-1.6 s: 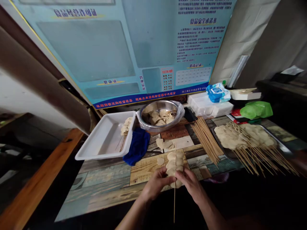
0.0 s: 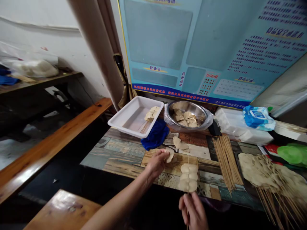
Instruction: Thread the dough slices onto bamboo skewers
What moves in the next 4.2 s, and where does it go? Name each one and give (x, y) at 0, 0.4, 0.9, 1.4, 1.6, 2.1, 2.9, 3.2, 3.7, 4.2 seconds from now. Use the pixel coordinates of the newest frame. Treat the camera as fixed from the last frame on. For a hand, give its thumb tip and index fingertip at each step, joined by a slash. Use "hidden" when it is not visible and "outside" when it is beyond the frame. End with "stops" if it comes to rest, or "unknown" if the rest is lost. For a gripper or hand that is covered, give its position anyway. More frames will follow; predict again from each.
bamboo skewer with dough slices: (189, 178) (173, 180) (174, 180) (175, 179) (175, 178) (173, 173) (170, 169) (171, 167) (171, 155) (144, 111)
round pale dough slice: (169, 155) (170, 151) (171, 149) (170, 151) (170, 152) (171, 150) (164, 150) (166, 150) (167, 144) hidden
left hand: (170, 151)/(167, 153) (169, 150)/(169, 149) (168, 150)/(170, 149) (169, 151)/(170, 149) (170, 153)/(171, 150) (170, 154)/(170, 147) (167, 150)/(169, 151) (169, 152)/(170, 152) (158, 146)/(162, 147) (152, 146)/(155, 148)
right hand: (184, 194)/(181, 198) (175, 194)/(170, 197) (175, 192)/(170, 199) (175, 194)/(172, 205) (174, 192)/(172, 203) (172, 186)/(171, 197) (178, 196)/(173, 195) (178, 192)/(173, 192) (176, 179)/(173, 179) (144, 115)/(144, 119)

